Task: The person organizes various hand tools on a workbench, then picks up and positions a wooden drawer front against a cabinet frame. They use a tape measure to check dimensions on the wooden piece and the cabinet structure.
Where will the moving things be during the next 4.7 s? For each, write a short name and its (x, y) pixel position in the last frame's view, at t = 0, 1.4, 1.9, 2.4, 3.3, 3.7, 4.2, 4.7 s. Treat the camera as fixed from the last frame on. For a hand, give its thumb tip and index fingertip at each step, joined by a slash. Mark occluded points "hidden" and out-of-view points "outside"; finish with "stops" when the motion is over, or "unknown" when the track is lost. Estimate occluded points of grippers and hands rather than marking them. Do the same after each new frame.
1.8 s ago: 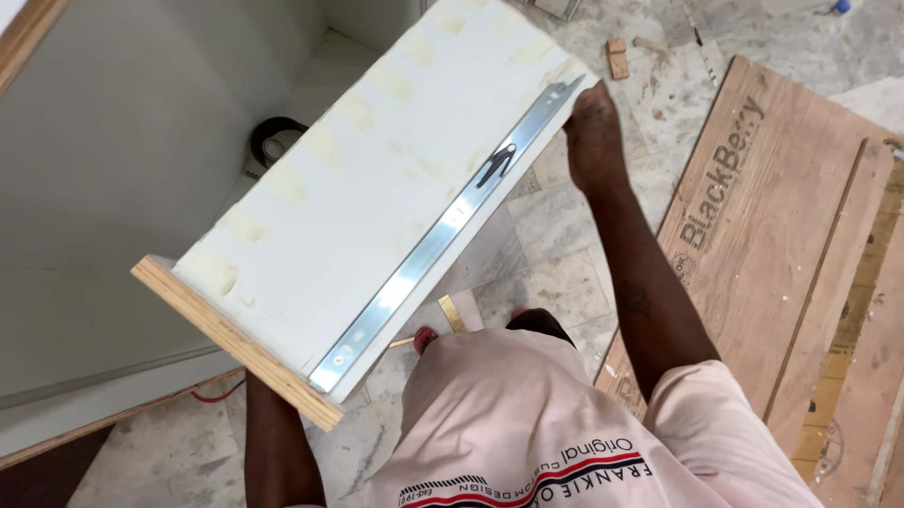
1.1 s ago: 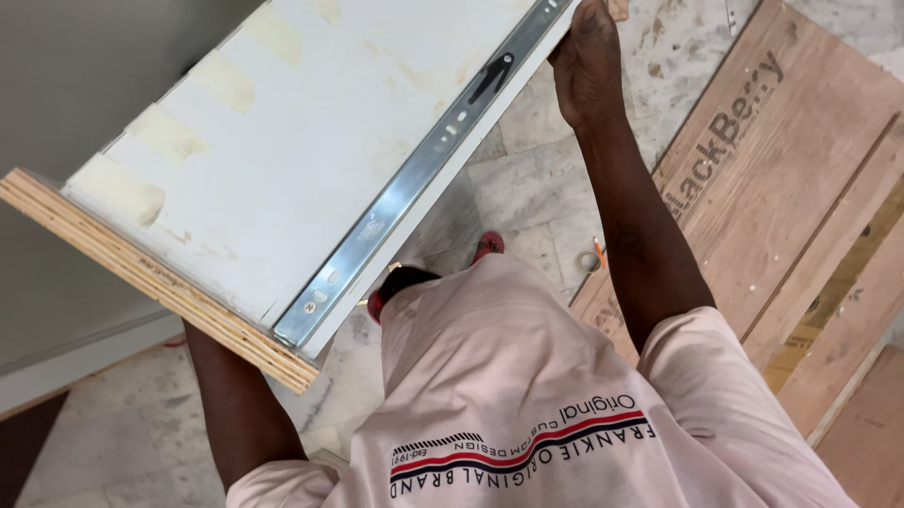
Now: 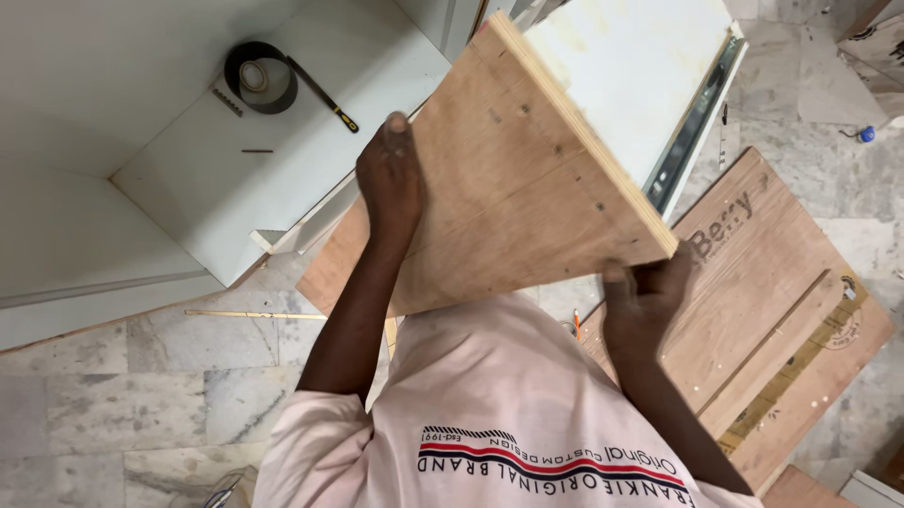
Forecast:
long plywood drawer with white sides and metal slides: (523, 183) (595, 163) (573, 174) (523, 152) (499, 154) (496, 152) (484, 144) (481, 131)
left hand: (397, 116)/(404, 159) (423, 210)/(408, 224) (499, 182)/(469, 210) (481, 165)/(459, 189) (470, 146)/(451, 171) (469, 142)/(451, 169) (464, 122)/(450, 150) (449, 118)/(432, 132)
right hand: (600, 262)/(631, 240) (712, 206)/(711, 205) (737, 136)/(712, 152) (660, 108)/(642, 120) (612, 103)/(597, 113) (610, 102)/(596, 111) (600, 88)/(587, 101) (586, 80)/(578, 93)

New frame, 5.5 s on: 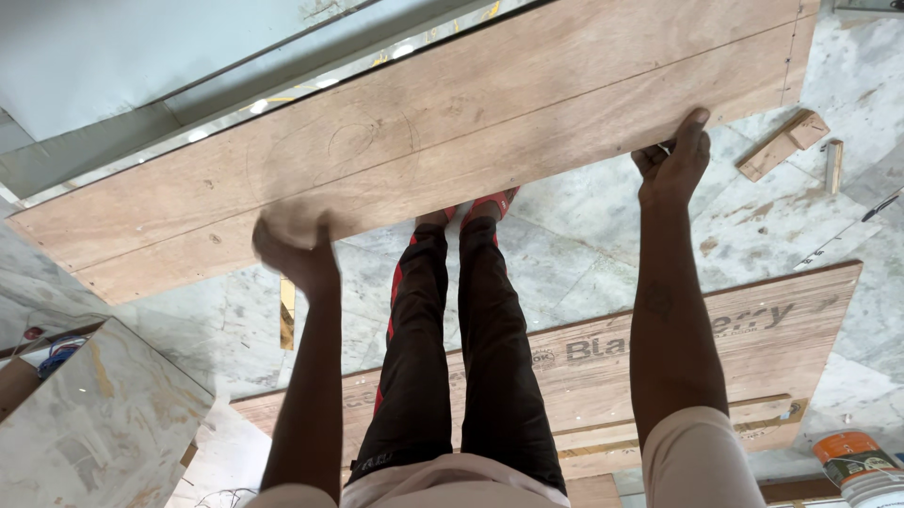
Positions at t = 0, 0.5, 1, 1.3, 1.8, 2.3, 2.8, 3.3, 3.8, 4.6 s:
long plywood drawer with white sides and metal slides: (438, 141) (440, 135) (434, 132) (426, 129) (420, 126) (387, 79) stops
left hand: (325, 215)/(263, 215) (291, 239)/(309, 233) (292, 233)/(311, 234) (281, 236)/(297, 234) (284, 231)/(298, 233) (450, 251)/(479, 231) outside outside outside outside
right hand: (703, 113)/(676, 122) (630, 127)/(625, 148) (624, 127)/(616, 143) (530, 160)/(533, 168) (517, 159)/(528, 164) (494, 346)/(518, 302) outside outside outside outside

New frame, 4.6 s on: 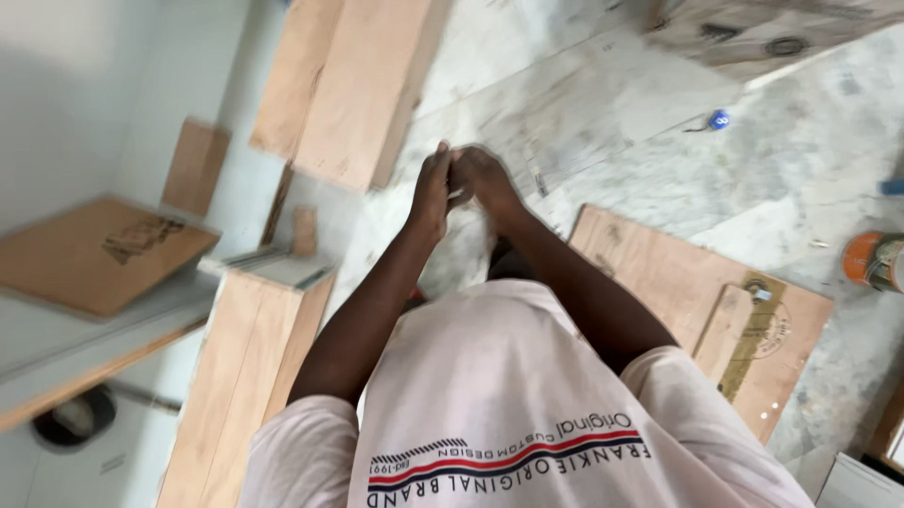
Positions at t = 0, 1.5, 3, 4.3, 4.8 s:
left hand: (446, 139)/(464, 155) outside outside outside (505, 457)/(506, 460)
right hand: (459, 151)/(451, 158) outside outside outside (500, 461)/(502, 455)

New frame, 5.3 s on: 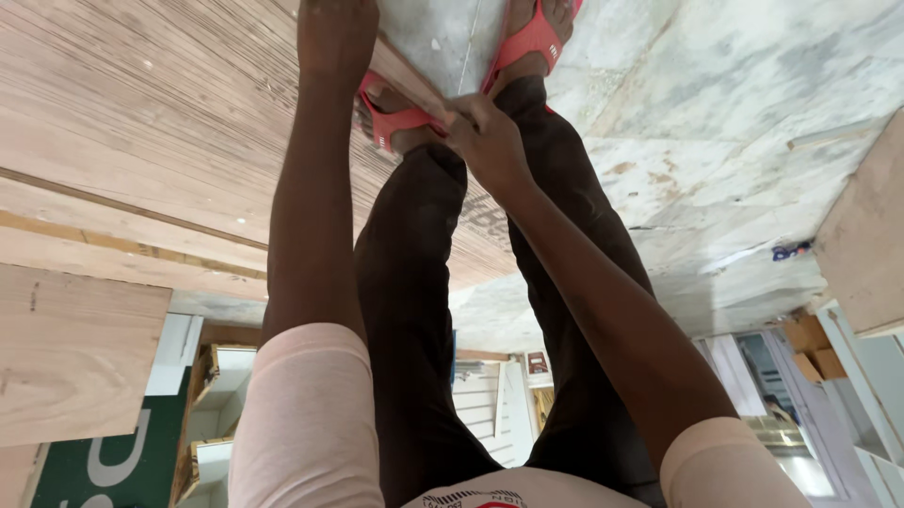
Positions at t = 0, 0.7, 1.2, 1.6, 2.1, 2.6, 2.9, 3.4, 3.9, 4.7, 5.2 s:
roll of masking tape: (357, 122) outside hidden hidden hidden hidden hidden hidden hidden hidden hidden
orange utility knife: (405, 111) (580, 365) hidden hidden hidden hidden hidden hidden hidden hidden hidden
right hand: (452, 115)/(449, 109) (591, 437)/(578, 410) unknown

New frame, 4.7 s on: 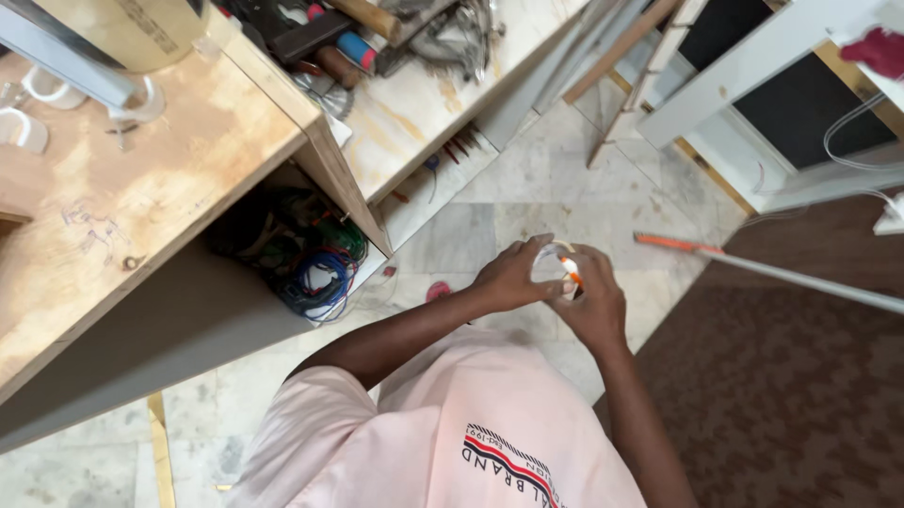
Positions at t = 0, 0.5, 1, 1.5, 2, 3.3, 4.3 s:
roll of masking tape: (555, 271) (503, 161) (492, 136) outside outside outside outside
orange utility knife: (572, 274) (534, 150) (514, 127) (471, 8) outside outside outside
wooden-handled hammer: (364, 14) (364, 14) (364, 14) (364, 14) (364, 14) outside outside
metal hand plane: (452, 28) (452, 28) (452, 28) (452, 28) (452, 28) (482, 9) outside
left hand: (565, 292)/(546, 234) (520, 170)/(478, 144) (502, 147)/(460, 118) (416, 132)/(408, 124) (434, 70)/(413, 70) (422, 1)/outside (514, 40)/(470, 10)
right hand: (548, 287)/(564, 250) (528, 153)/(523, 165) (510, 143)/(506, 148) (458, 26)/(456, 2) outside outside outside

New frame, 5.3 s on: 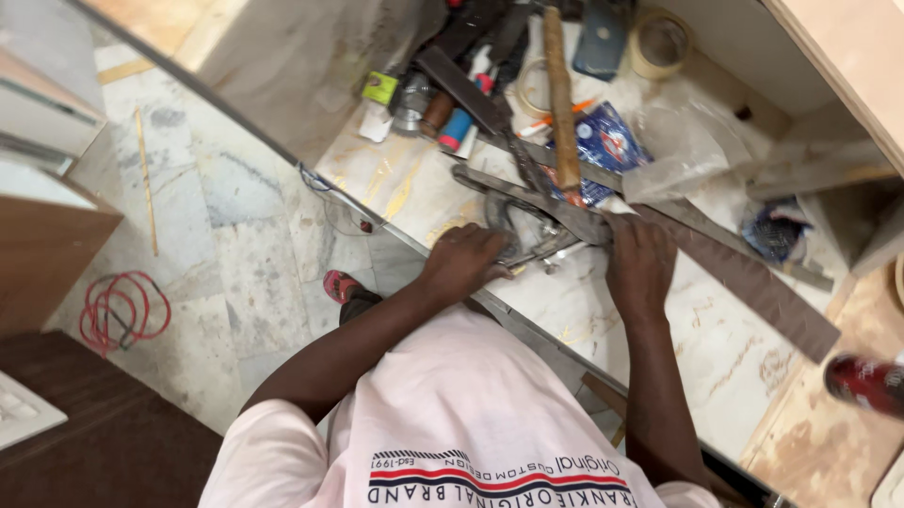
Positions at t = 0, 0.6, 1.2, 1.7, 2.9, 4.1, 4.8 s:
metal hand plane: (544, 223) (510, 238) hidden hidden hidden hidden hidden
left hand: (508, 278)/(506, 238) (427, 223)/(439, 216) (38, 254)/(101, 240) outside outside outside outside
right hand: (617, 241)/(611, 215) (432, 263)/(420, 253) outside outside outside outside outside

